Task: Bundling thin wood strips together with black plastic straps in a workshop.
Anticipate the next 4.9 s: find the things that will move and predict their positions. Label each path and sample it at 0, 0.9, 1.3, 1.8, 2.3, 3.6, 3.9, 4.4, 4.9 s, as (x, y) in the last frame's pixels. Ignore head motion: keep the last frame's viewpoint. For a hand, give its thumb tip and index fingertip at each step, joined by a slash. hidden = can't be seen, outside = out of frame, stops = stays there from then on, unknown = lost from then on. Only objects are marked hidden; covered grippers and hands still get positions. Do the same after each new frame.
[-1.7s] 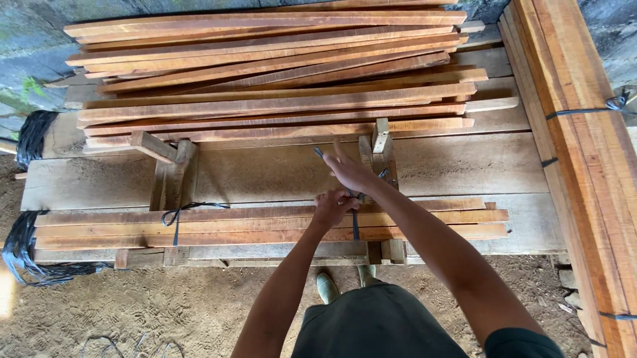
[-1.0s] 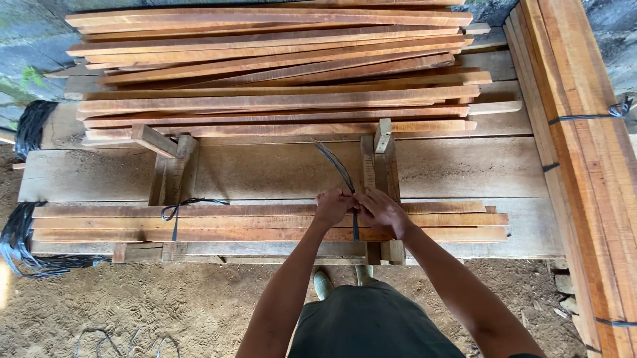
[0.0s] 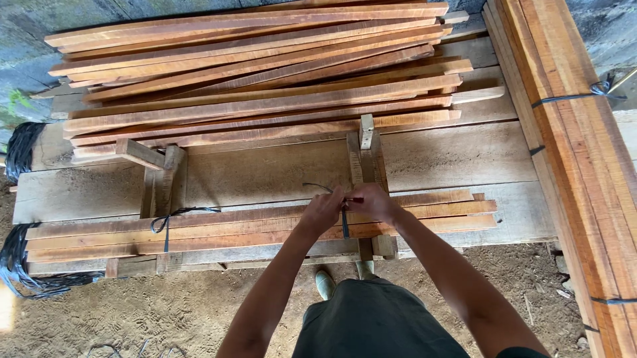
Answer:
left hand: (342, 201)/(341, 200) (341, 201)/(333, 202) (340, 201)/(333, 196) (343, 202)/(339, 201) (338, 200)/(335, 203) (340, 201)/(335, 203) (337, 203)/(335, 208) (332, 206)/(332, 217) (327, 205)/(325, 216)
right hand: (347, 204)/(343, 201) (346, 200)/(349, 204) (346, 199)/(350, 197) (344, 197)/(346, 197) (344, 195)/(348, 192) (347, 190)/(349, 188) (340, 175)/(347, 178) (337, 171)/(331, 163) (340, 170)/(342, 169)

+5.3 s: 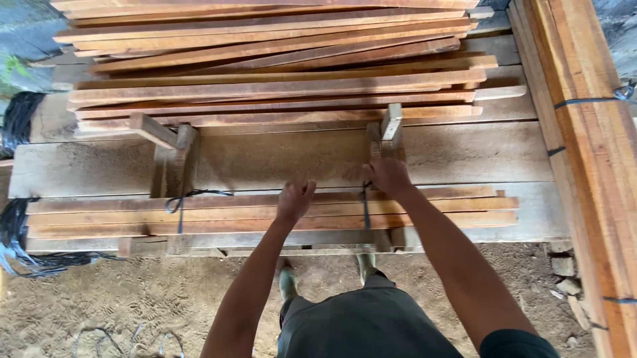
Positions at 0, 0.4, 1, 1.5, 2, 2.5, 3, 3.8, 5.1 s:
strapped bundle of thin wood strips: (275, 213) (296, 205) (287, 207) (294, 204) (292, 188) (282, 184) (272, 192) (284, 187) (289, 186)
black plastic strap: (365, 201) (366, 200) (367, 199) (368, 198) (368, 197) (369, 196) (369, 195) hidden (380, 184)
left hand: (312, 185)/(306, 197) (235, 205)/(227, 198) (219, 237)/(212, 213) (207, 218)/(210, 209) (210, 205)/(216, 179) (215, 205)/(206, 168) (253, 201)/(252, 174) (253, 205)/(230, 171) (350, 201)/(342, 170)
right hand: (363, 166)/(377, 173) (341, 185)/(354, 183) (340, 218)/(355, 196) (365, 223)/(361, 200) (364, 205)/(366, 174) (336, 204)/(350, 160) (292, 214)/(279, 173) (341, 202)/(339, 174) (442, 191)/(458, 168)

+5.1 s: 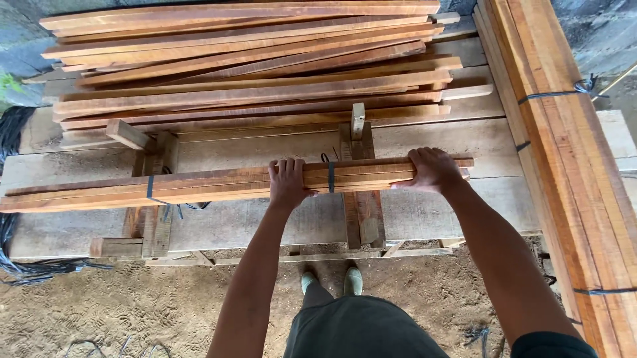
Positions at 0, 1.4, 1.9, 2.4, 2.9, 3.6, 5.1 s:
strapped bundle of thin wood strips: (249, 183) (256, 183) (244, 187) (241, 185) (235, 187) (187, 193) (172, 200)
black plastic strap: (331, 176) (327, 175) (306, 177) (299, 176) (282, 181) hidden hidden
left hand: (311, 197)/(301, 166) (248, 201)/(245, 167) (197, 206)/(189, 178) (197, 204)/(187, 176) (193, 205)/(187, 173) (94, 215)/(81, 189) (43, 191)/(64, 185)
right hand: (399, 184)/(413, 160) (286, 198)/(297, 166) (285, 199)/(295, 171) (285, 197)/(294, 168) (260, 199)/(274, 172) (142, 211)/(159, 181) (56, 217)/(87, 191)

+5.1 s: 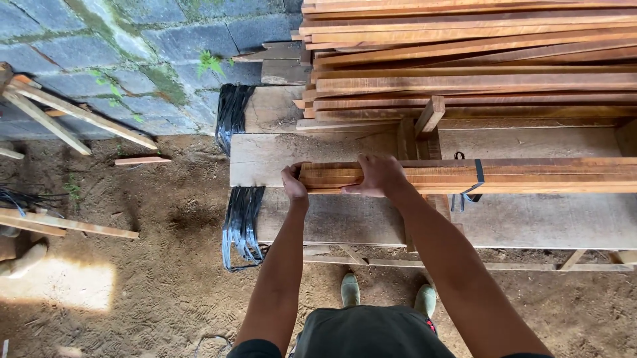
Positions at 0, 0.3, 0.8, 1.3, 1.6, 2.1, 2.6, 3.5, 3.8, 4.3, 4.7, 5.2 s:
strapped bundle of thin wood strips: (508, 176) (508, 174) (510, 170) (512, 169) (511, 169) (564, 174) (569, 168) (572, 164) (572, 166) (570, 167) (559, 169) (562, 174)
left hand: (286, 164)/(303, 159) (290, 164)/(306, 157) (293, 166)/(304, 160) (304, 152)/(314, 152) (323, 157)/(315, 165) (428, 175)/(407, 163) (510, 188)/(500, 158) (508, 183)/(493, 156) (507, 183)/(494, 154) (504, 188)/(494, 157) (527, 188)/(518, 155) (531, 191)/(514, 159)
right hand: (345, 190)/(364, 164) (346, 189)/(363, 165) (350, 189)/(362, 161) (348, 187)/(362, 160) (362, 192)/(365, 159) (475, 193)/(481, 162) (545, 190)/(558, 159) (542, 186)/(554, 157) (541, 184)/(556, 152) (606, 185)/(606, 148) (624, 185)/(636, 153) (625, 192)/(636, 164)

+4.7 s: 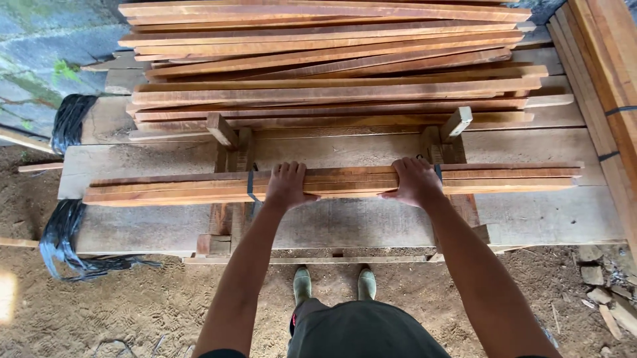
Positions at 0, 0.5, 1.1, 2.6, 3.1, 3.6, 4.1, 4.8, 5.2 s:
strapped bundle of thin wood strips: (336, 183) (339, 188) (341, 193) (343, 176) (343, 173) (341, 176) (344, 173) (346, 153) (345, 147)
black plastic strap: (438, 173) (441, 184) hidden (435, 176) (457, 200) (434, 176) (439, 167) (444, 149) (439, 150)
left hand: (314, 200)/(302, 170) (316, 203)/(303, 174) (321, 207)/(312, 173) (340, 177)/(343, 155) (286, 170)/(282, 155) (298, 200)/(290, 164) (280, 188)/(294, 155) (280, 167)/(287, 136) (336, 165)/(339, 132)
right hand: (386, 198)/(396, 170) (384, 205)/(397, 179) (389, 205)/(398, 174) (346, 175)/(351, 156) (394, 170)/(407, 150) (387, 197)/(398, 166) (404, 189)/(401, 157) (397, 175)/(406, 132) (348, 171)/(345, 132)

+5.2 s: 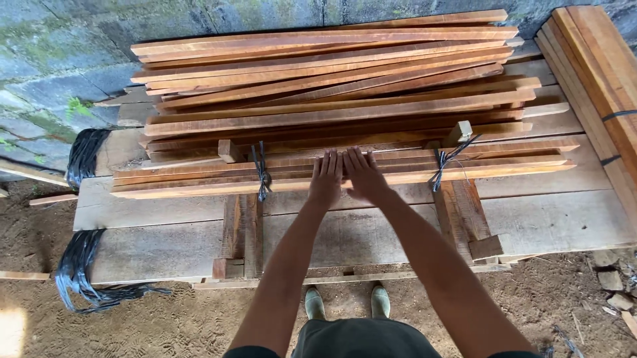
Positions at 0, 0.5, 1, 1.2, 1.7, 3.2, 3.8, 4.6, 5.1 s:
strapped bundle of thin wood strips: (345, 169) (348, 172) (346, 199) (348, 208) (350, 208) (356, 195) (351, 194) (352, 206) (390, 172)
black plastic strap: (440, 167) (444, 163) (456, 183) (469, 190) (458, 186) (445, 190) (434, 172) (442, 191) (537, 180)
left hand: (337, 187)/(339, 154) (306, 191)/(294, 163) (302, 216)/(299, 185) (304, 224)/(301, 192) (304, 220)/(300, 188) (303, 207)/(299, 193) (301, 196)/(300, 210) (294, 198)/(296, 211) (313, 167)/(310, 166)
right hand: (350, 192)/(344, 154) (394, 188)/(399, 154) (410, 218)/(402, 185) (412, 227)/(401, 187) (404, 225)/(403, 186) (390, 209)/(409, 178) (351, 175)/(361, 172) (339, 192)/(365, 201) (398, 195)/(418, 157)

